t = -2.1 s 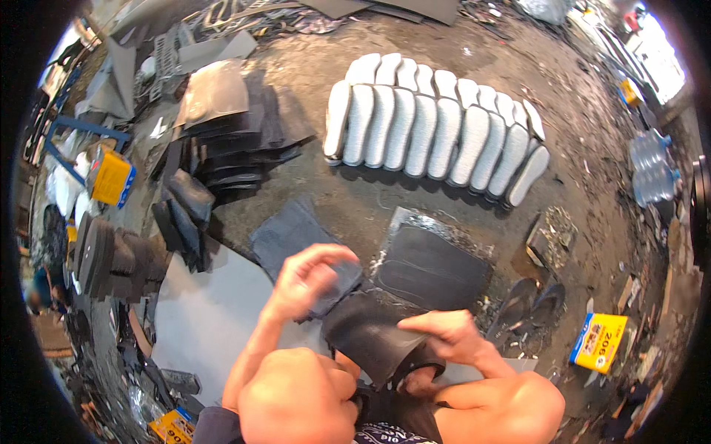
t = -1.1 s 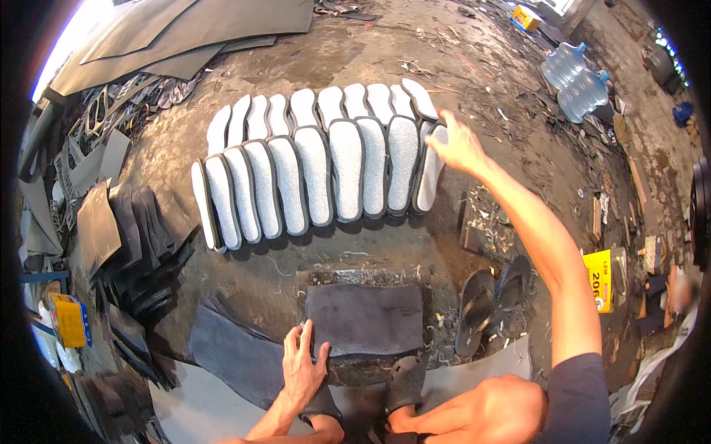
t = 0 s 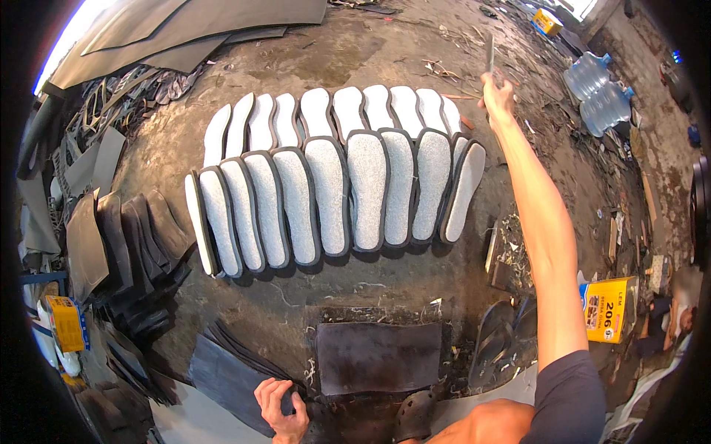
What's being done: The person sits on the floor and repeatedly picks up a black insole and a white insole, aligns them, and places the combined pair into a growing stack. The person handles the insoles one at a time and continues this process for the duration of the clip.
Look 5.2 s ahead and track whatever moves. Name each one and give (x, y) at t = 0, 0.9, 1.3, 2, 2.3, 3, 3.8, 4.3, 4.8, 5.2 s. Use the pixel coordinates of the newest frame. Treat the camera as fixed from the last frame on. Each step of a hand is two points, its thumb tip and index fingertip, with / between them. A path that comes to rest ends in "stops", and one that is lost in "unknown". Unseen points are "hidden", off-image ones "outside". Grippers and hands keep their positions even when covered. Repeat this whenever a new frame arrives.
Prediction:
black rubber sheet: (379, 357) (379, 357) (379, 357) (379, 357) (379, 357) (380, 351) (385, 373) stops
black and white insole: (491, 61) (502, 169) (481, 273) (538, 374) (414, 406) (430, 359) (384, 401) (387, 403) (386, 401) (403, 411)
black and white insole: (464, 191) (484, 173) (465, 277) (494, 396) (494, 396) (494, 396) (494, 396) (494, 396) (494, 396) (503, 378)
left hand: (294, 394)/(289, 384) (301, 393)/(300, 385) (320, 401)/(315, 386) (350, 400)/(347, 381) (354, 379)/(354, 359) (330, 354)/(333, 348) (332, 372)/(323, 361) (332, 374)/(324, 367) (332, 372)/(324, 367) (328, 377)/(323, 371)
right hand: (484, 74)/(497, 85) (461, 202)/(489, 191) (471, 309)/(501, 275) (501, 372)/(507, 341) (424, 385)/(430, 352) (490, 351)/(487, 328) (444, 361)/(450, 344) (439, 364)/(447, 344) (432, 363)/(443, 346) (481, 348)/(511, 326)

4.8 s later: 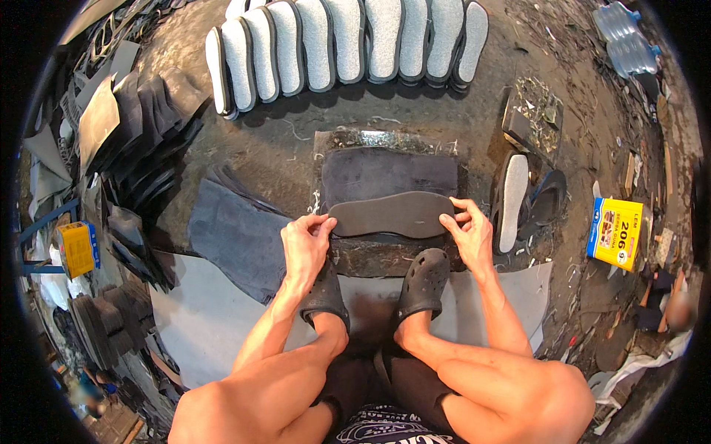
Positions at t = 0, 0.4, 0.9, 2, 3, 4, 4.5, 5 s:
black rubber sheet: (389, 175) (389, 175) (389, 175) (389, 175) (386, 217) (105, 229) stops
black and white insole: (391, 214) (412, 200) (412, 200) (412, 200) (377, 252) hidden hidden hidden
black and white insole: (512, 203) (525, 191) (403, 224) (403, 152) (351, 200) hidden hidden hidden
left hand: (333, 220)/(325, 217) (329, 219)/(323, 210) (341, 209)/(335, 181) (337, 191)/(325, 177) (341, 201)/(335, 182) (265, 271)/(248, 262) (217, 229)/(201, 223) (218, 217)/(214, 219)
right hand: (441, 218)/(453, 202) (492, 211)/(523, 187) (449, 234)/(443, 228) (445, 182)/(454, 167) (482, 180)/(477, 185) (453, 271)/(449, 265) (466, 282)/(465, 274) (435, 289)/(434, 278)

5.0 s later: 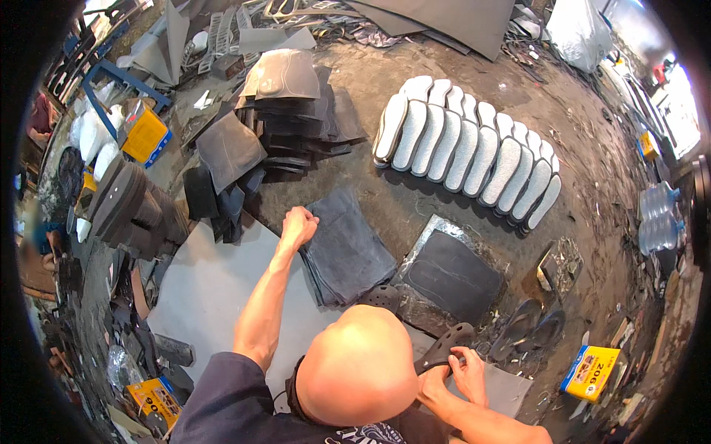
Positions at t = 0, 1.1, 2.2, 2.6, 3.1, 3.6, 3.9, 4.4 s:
black rubber sheet: (347, 244) (349, 247) (438, 331) (460, 278) stops
black and white insole: (390, 127) (390, 127) (390, 127) (390, 127) (379, 122) (355, 101) (438, 160) (469, 301)
left hand: (317, 222)/(310, 222) (317, 226)/(314, 225) (377, 285)/(397, 286) (424, 262)/(418, 255) (383, 153)/(354, 138) (350, 116)/(348, 123) (438, 215)/(425, 188) (432, 290)/(432, 290)
right hand: (452, 359)/(453, 351) (451, 347)/(454, 345) (487, 347)/(482, 330) (488, 294)/(493, 288) (501, 302)/(501, 297) (502, 305)/(499, 303) (484, 295)/(489, 286) (501, 323)/(501, 313)

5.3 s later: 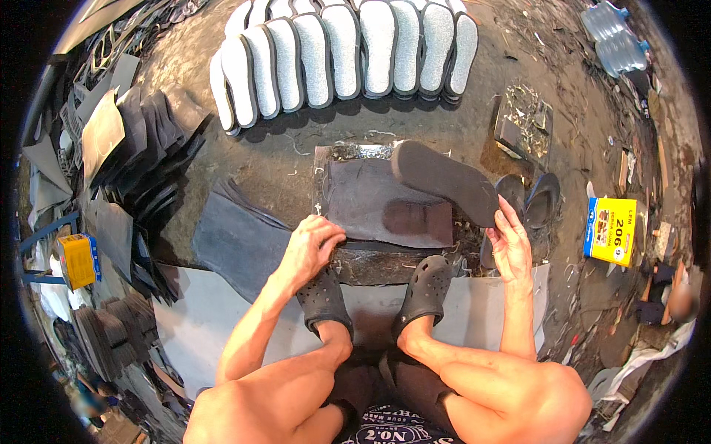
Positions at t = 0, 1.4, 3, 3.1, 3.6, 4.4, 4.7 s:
black rubber sheet: (383, 205) (389, 184) stops
black and white insole: (447, 183) (391, 223) stops
black and white insole: (239, 82) (239, 82) (244, 85) (245, 86) (241, 81) (239, 107) (239, 107)
row of stacked white insoles: (345, 53) (345, 53) (349, 59) (350, 60) (347, 55) (352, 85) (352, 85)
left hand: (343, 242)/(341, 230) (336, 229)/(329, 222) (230, 103)/(224, 115) (231, 104)/(224, 116) (227, 101)/(223, 111) (222, 134)/(211, 133) (251, 144)/(225, 137)
right hand: (497, 214)/(498, 196) (444, 227)/(450, 208) (453, 79)/(471, 80) (453, 80)/(471, 81) (453, 75)/(471, 75) (468, 139)/(483, 131) (478, 191)/(489, 173)

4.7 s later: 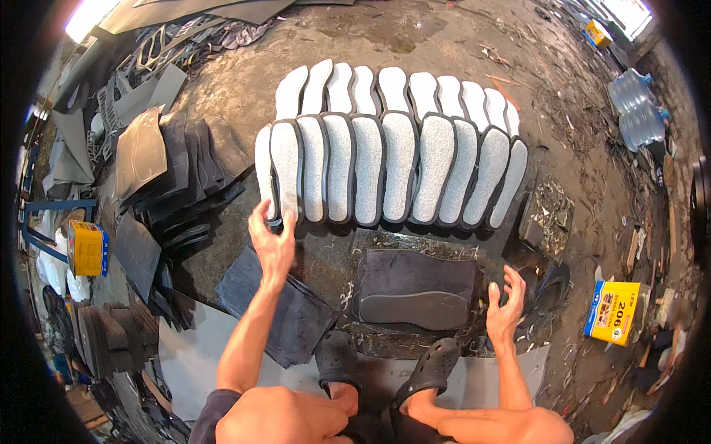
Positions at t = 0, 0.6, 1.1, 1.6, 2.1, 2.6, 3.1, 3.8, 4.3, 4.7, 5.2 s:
black rubber sheet: (417, 277) (417, 277) (417, 277) (417, 277) (417, 277) (417, 277) (417, 277) (417, 277) (418, 294) (434, 304) (426, 304)
black and white insole: (290, 92) (291, 90) (289, 86) (308, 88) (389, 319) (429, 285) (425, 275) (424, 273) (426, 283) hidden hidden
left hand: (293, 210)/(267, 196) (294, 110)/(268, 119) (288, 89)/(270, 108) (291, 112)/(314, 116) (404, 333)/(397, 293) (365, 285)/(354, 273) (365, 285)/(352, 268) (368, 278)/(360, 273) (365, 297)/(347, 280) (344, 324)/(343, 326) (351, 323)/(346, 319)
right hand: (496, 285)/(508, 268) (490, 308)/(498, 294) (489, 311)/(496, 296) (481, 303)/(486, 285) (445, 326)/(438, 303) (470, 295)/(475, 281) (461, 287)/(469, 273) (462, 283)/(477, 274) (468, 294)/(471, 281) (488, 319)/(491, 297) (481, 311)/(484, 290)

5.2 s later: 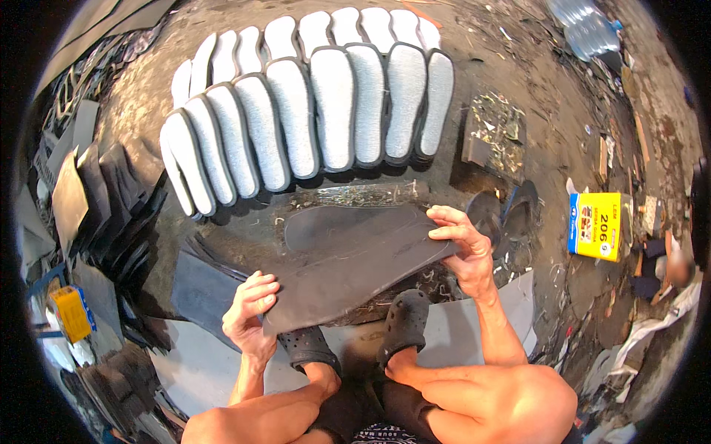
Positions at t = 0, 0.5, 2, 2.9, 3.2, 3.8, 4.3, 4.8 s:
black rubber sheet: (355, 266) (180, 299) (97, 299) stops
black rubber sheet: (203, 291) (203, 291) (245, 272) (285, 344) (316, 237) (324, 257) stops
black and white insole: (190, 163) (190, 163) (190, 163) (190, 163) (190, 163) (192, 149) (203, 164) (363, 260)
left hand: (287, 303)/(279, 301) (185, 338)/(167, 331) (204, 272)/(199, 278) (229, 335)/(227, 323) (227, 237)/(199, 229) (214, 183)/(190, 180) (173, 223)/(195, 214) (310, 283)/(291, 258)
right hand: (434, 257)/(429, 233) (402, 232)/(397, 224) (393, 271)/(386, 266) (338, 332)/(302, 322) (386, 222)/(386, 188) (420, 233)/(425, 218) (409, 210)/(406, 189) (432, 238)/(430, 215)

